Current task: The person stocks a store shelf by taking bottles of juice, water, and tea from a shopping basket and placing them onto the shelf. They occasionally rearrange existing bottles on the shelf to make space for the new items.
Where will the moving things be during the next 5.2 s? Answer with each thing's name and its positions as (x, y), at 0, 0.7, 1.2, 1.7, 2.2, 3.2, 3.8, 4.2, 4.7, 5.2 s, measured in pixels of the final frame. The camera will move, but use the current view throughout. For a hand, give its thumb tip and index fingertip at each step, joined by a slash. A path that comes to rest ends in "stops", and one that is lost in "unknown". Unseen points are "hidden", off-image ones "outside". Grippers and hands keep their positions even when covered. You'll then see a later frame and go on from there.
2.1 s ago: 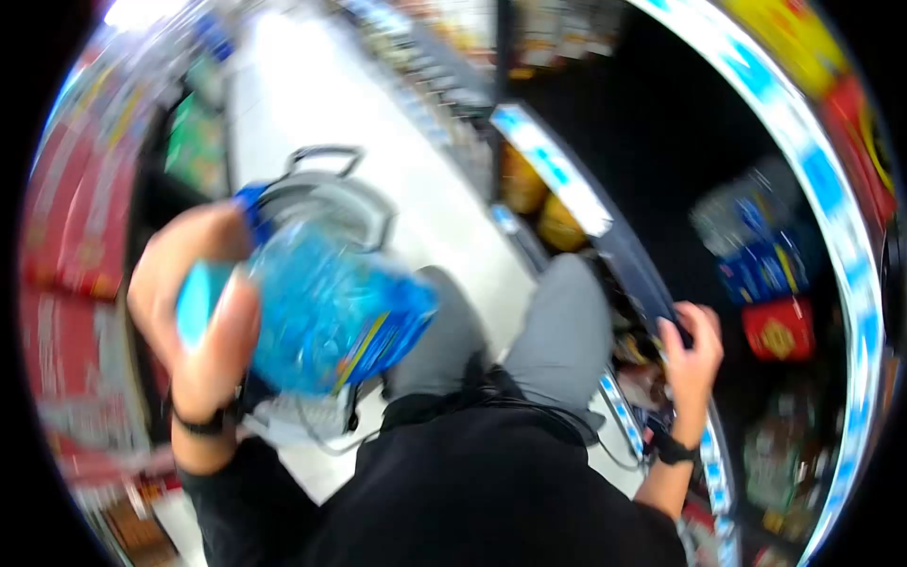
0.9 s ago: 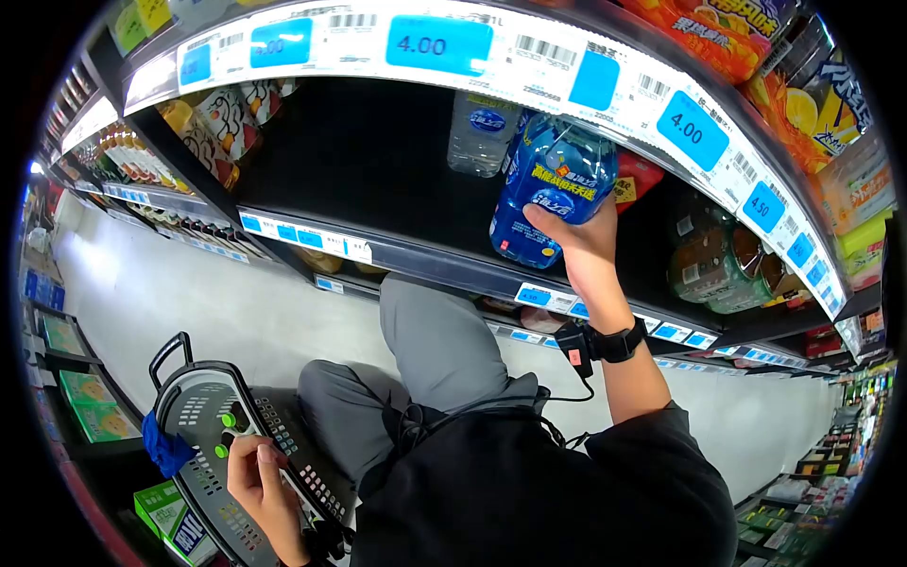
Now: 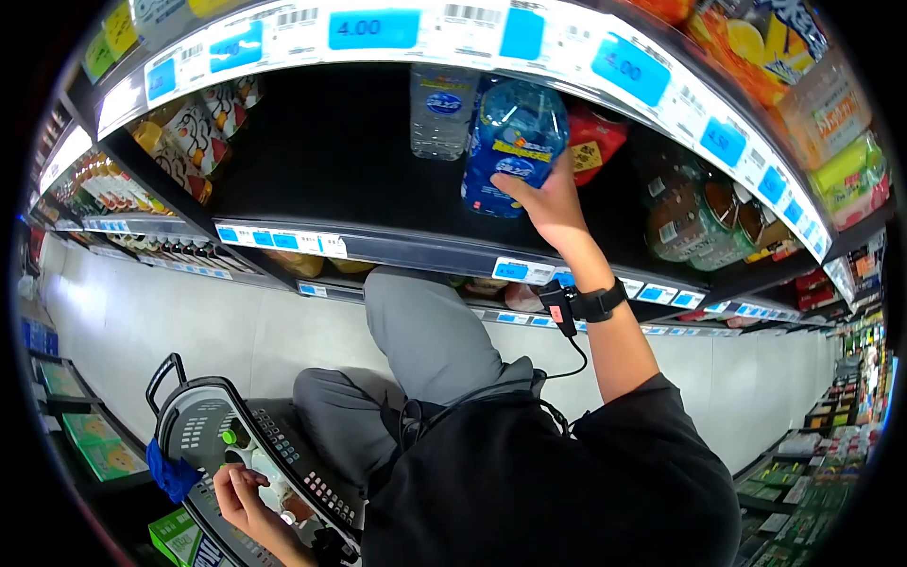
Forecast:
blue sports drink bottle: hidden (289, 458) (289, 458) (289, 458) (289, 458) (289, 458) (275, 469) (264, 478) (248, 490) (281, 482)
left hand: (231, 467)/(241, 463) (209, 555)/(214, 550) (249, 532)/(253, 529) (250, 522)/(255, 520) (252, 517)/(257, 516) (265, 505)/(269, 503) (289, 467)/(284, 460) (274, 454)/(283, 450) (218, 489)/(221, 502) (196, 482)/(170, 467)
right hand: (492, 178)/(533, 124) (514, 162)/(540, 123) (520, 169)/(542, 143) (439, 255)/(450, 246) (427, 247)/(445, 233) (430, 248)/(441, 237) (440, 245)/(442, 243) (448, 247)/(451, 240) (449, 247)/(453, 241) (346, 500)/(288, 424)

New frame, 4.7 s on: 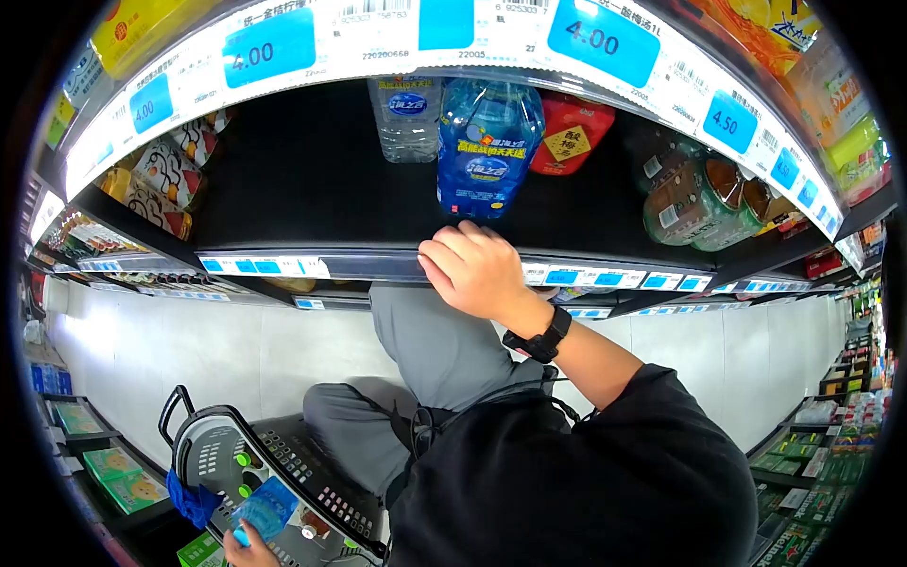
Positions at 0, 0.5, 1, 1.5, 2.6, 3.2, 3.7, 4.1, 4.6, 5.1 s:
blue sports drink bottle: (265, 512) (285, 516) (439, 322) (538, 300) (648, 176) (639, 172) (623, 144) (616, 129) (619, 126) (622, 123)
left hand: (236, 515)/(241, 526) (208, 521)/(183, 508) (422, 395)/(358, 304) (513, 355)/(465, 282) (341, 433)/(329, 408) (318, 437)/(308, 416) (326, 440)/(314, 419) (311, 456)/(301, 438) (239, 488)/(230, 470) (293, 488)/(264, 473)
right hand: (430, 258)/(434, 252) (348, 528)/(278, 468) (458, 392)/(471, 267) (544, 316)/(592, 236) (680, 123)/(692, 122) (670, 176)/(677, 121) (654, 107)/(648, 83) (630, 79)/(632, 63) (632, 73)/(634, 62) (620, 141)/(627, 108)

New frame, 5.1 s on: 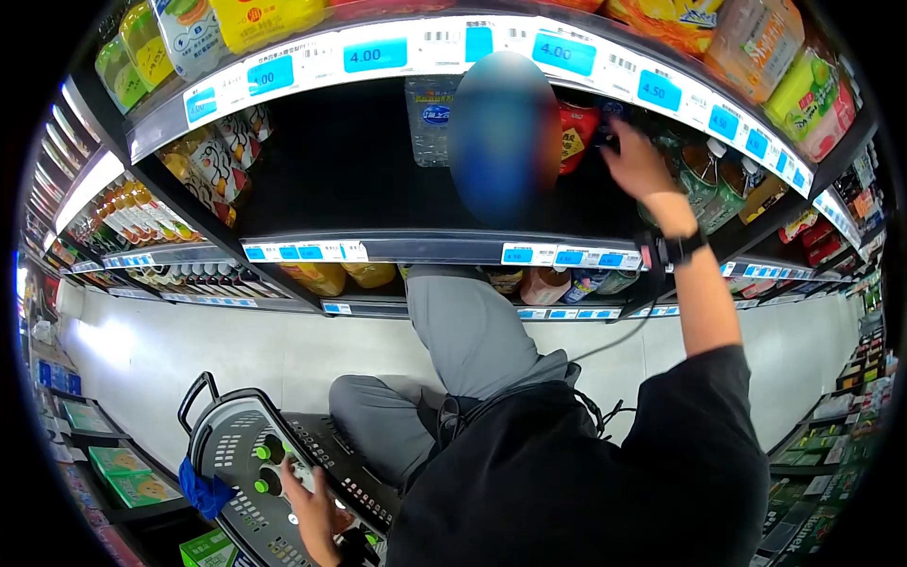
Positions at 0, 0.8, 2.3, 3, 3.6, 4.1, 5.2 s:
gray plastic shopping basket: (283, 482) (255, 495) (249, 483) (235, 460) stops
green tea bottle with green cap: (269, 482) (269, 482) (269, 482) (269, 482) (252, 448) (253, 443) (196, 445)
left hand: (315, 469)/(286, 454) (330, 470)/(287, 459) (313, 490)/(276, 480) (259, 460)/(263, 462) (233, 446)/(220, 438) (240, 443)/(226, 443) (155, 452)/(155, 448)
right hand: (607, 139)/(611, 112) (375, 281)/(360, 268) (301, 280)/(273, 253) (292, 261)/(276, 246) (291, 256)/(276, 243) (290, 254)/(276, 237) (267, 264)/(261, 228)

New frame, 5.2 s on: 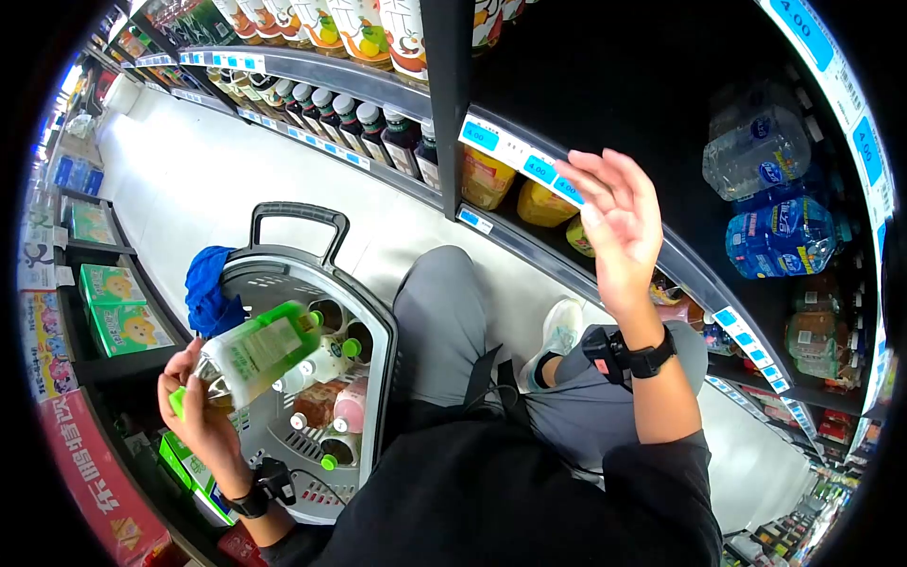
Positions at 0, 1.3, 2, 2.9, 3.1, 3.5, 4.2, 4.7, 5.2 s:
green tea bottle with green cap: (252, 356) (586, 231) (676, 89) (675, 80) (675, 80) (675, 80) (678, 81) (699, 65) (690, 68)
left hand: (190, 375)/(189, 365) (633, 255)/(607, 204) (265, 348)/(266, 331) unknown
right hand: (584, 204)/(599, 147) (573, 265)/(648, 165) (680, 76)/(695, 56) (729, 162)/(726, 148) (729, 161)/(727, 143) (735, 167)/(732, 149) (662, 96)/(639, 72) (674, 63)/(669, 56) (694, 64)/(691, 57)

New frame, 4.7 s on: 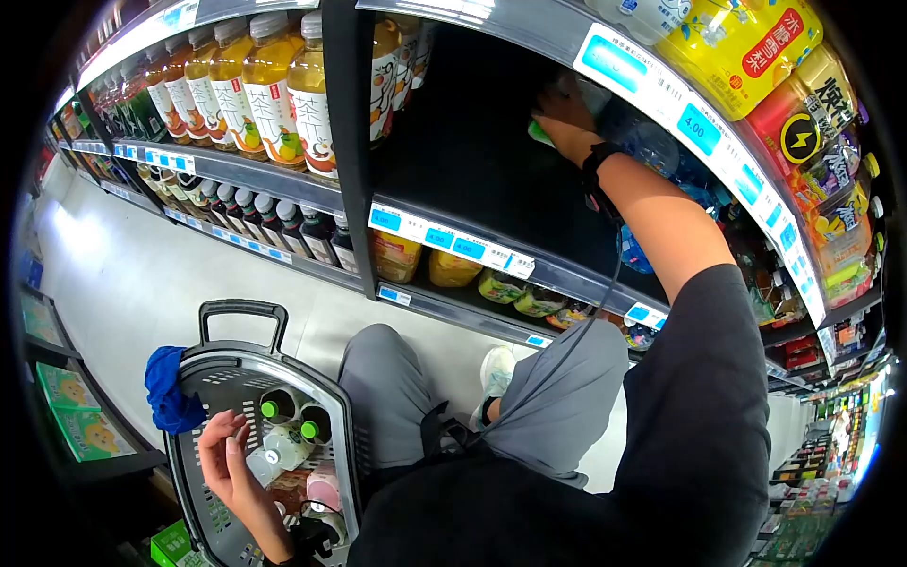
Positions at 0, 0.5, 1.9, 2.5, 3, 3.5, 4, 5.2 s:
green tea bottle with green cap: (281, 407) (281, 407) (235, 436) (243, 431) (444, 266) (559, 138) (575, 132) (579, 112)
left hand: (229, 435)/(231, 421) (201, 450)/(204, 443) (223, 417)/(217, 420) (162, 436)/(168, 409) (330, 415)/(306, 401) (248, 434)/(243, 427) (243, 426)/(241, 420) (281, 435)/(271, 426)
right hand: (543, 114)/(539, 109) (564, 107)/(562, 101) (499, 304)/(493, 298) (312, 437)/(253, 416) (473, 291)/(472, 275) (537, 131)/(601, 90) (568, 139)/(616, 109) (539, 134)/(525, 110)

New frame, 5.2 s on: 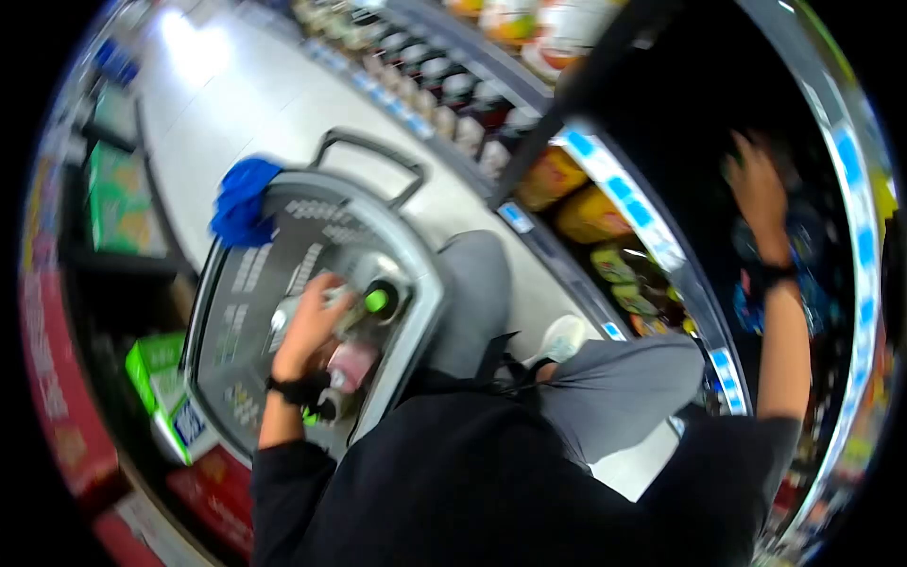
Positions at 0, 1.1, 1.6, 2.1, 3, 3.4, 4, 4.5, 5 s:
green tea bottle with green cap: (381, 298) (309, 278) (415, 259) (626, 240) (741, 169) (737, 159) (733, 112) (744, 104) (742, 114)
left hand: (348, 293)/(340, 280) (253, 262)/(254, 249) (305, 142)/(338, 142) (659, 281)/(623, 220) (706, 180)/(696, 154) (724, 169)/(716, 118) (730, 130)/(711, 88) (748, 120)/(738, 93) (745, 111)/(742, 94)
right hand: (735, 156)/(733, 129) (587, 290)/(589, 271) (455, 338)/(503, 194) (578, 274)/(688, 210) (721, 151)/(779, 177) (742, 195)/(774, 197) (709, 256)/(729, 252) (710, 267)/(723, 263) (697, 262)/(708, 257)

